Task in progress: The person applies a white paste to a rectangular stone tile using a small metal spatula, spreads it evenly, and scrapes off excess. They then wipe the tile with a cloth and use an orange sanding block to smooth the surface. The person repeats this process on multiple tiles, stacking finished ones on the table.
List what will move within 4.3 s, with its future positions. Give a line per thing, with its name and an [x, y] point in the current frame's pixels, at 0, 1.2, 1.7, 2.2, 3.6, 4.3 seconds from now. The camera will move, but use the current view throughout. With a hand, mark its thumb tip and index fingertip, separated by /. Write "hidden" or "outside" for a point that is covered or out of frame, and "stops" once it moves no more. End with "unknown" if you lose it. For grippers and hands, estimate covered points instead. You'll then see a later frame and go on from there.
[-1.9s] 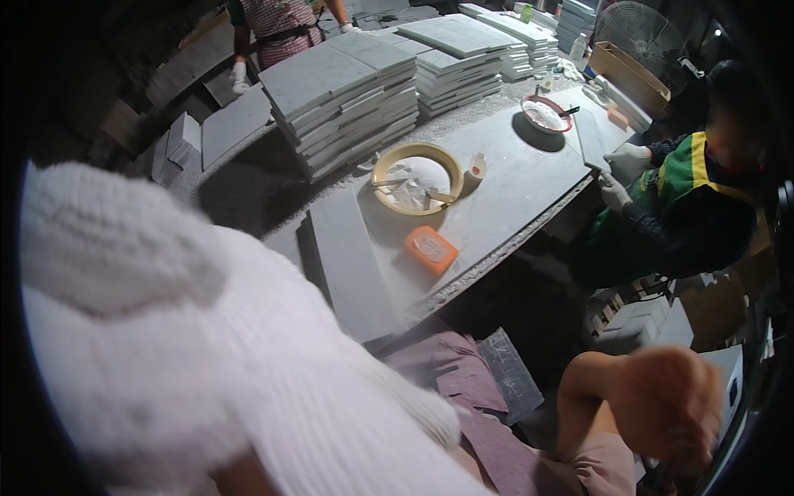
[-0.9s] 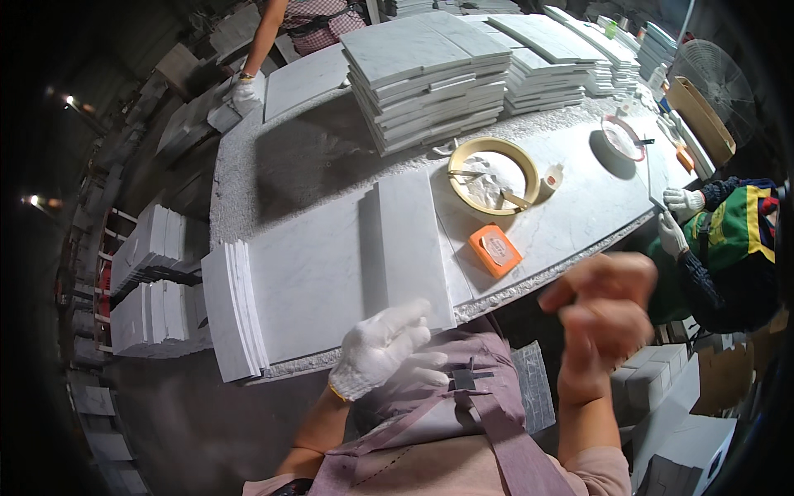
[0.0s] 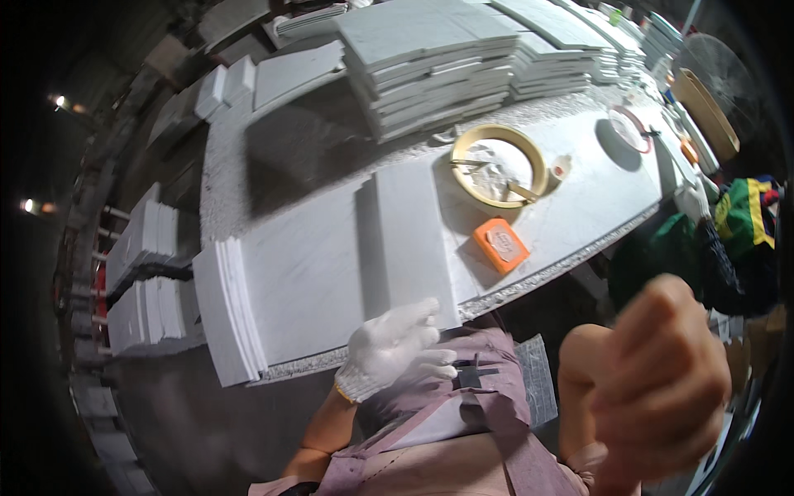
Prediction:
left hand: [426, 333]/[428, 305] [432, 335]/[429, 306] [433, 336]/[433, 310] [436, 337]/[434, 311] [415, 300]/[407, 280] [442, 322]/[406, 294]
right hand: outside/[576, 474] outside/[551, 475] outside outside/[469, 489] [445, 297]/[448, 278] [430, 311]/[419, 293]

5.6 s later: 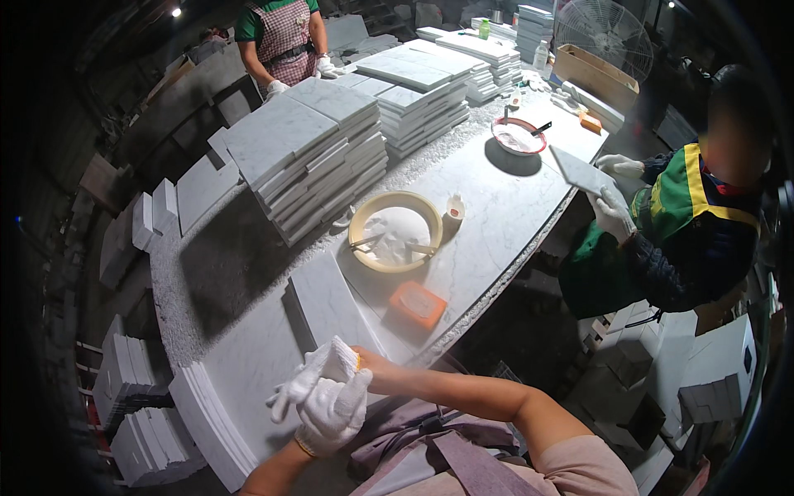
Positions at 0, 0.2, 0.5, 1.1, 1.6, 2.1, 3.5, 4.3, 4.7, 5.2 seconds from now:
left hand: [358, 395]/[364, 376] [360, 388]/[361, 367] [353, 380]/[350, 360] [381, 375]/[382, 354] [365, 380]/[369, 358] [378, 395]/[381, 372] [371, 356]/[372, 323] [418, 434]/[420, 411] [335, 373]/[313, 353] [334, 355]/[317, 337]
right hand: [323, 365]/[306, 359] [314, 359]/[293, 360] [292, 354]/[277, 348] [298, 348]/[276, 358] [265, 333]/[241, 352] [278, 367]/[243, 365] [437, 361]/[423, 352] [421, 345]/[413, 338] [398, 352]/[391, 323] [357, 326]/[355, 298]

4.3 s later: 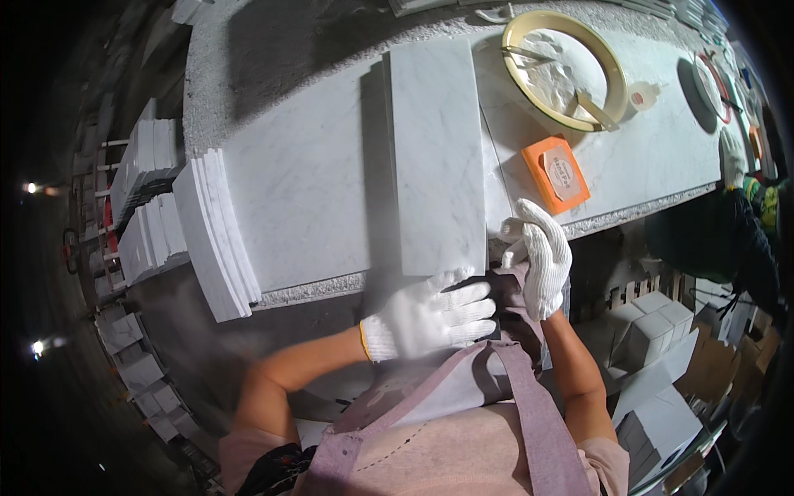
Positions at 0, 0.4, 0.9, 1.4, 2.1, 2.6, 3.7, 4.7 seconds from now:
rectangular white marble tile: [438, 155] [438, 155] [438, 155] [438, 155] [438, 155] [434, 142] [434, 198] [501, 183]
left hand: [467, 336]/[483, 306] [404, 214]/[382, 174] [412, 186]/[395, 150] [417, 147]/[417, 113] [476, 318]/[497, 276] [425, 54]/[409, 26] [353, 202]/[328, 167] [457, 257]/[439, 246]
right hand: [529, 227]/[520, 208] [504, 225]/[512, 179] [467, 161]/[478, 119] [515, 201]/[513, 163] [545, 222]/[540, 197] [458, 284]/[445, 278] [508, 228]/[485, 229] [550, 163]/[541, 155]

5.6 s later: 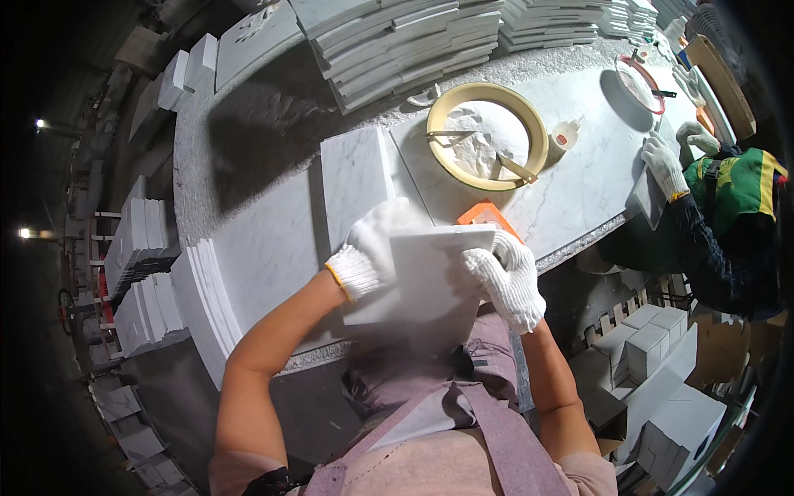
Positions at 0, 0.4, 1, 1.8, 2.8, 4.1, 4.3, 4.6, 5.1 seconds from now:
rectangular white marble tile: [440, 285] [442, 279] [404, 261] [408, 280] [403, 284] [406, 283] stops
small stack of marble tiles: [361, 205] [318, 232] [307, 230] stops
small metal spatula: [515, 167] [515, 167] [515, 167] [491, 164] [461, 190] [432, 208] [431, 208] [431, 210] [439, 195]
left hand: [409, 240]/[412, 226] [361, 263]/[362, 252] [384, 237]/[383, 242] [389, 259]/[369, 280] [378, 274]/[361, 283] [381, 280]/[380, 263] stops
right hand: [463, 250]/[462, 241] [467, 233]/[465, 238] [556, 190]/[553, 175] [513, 176]/[512, 168] [498, 191]/[489, 185] [474, 208]/[457, 192] [475, 210]/[457, 193] [475, 214]/[461, 194] [480, 197]/[470, 183]

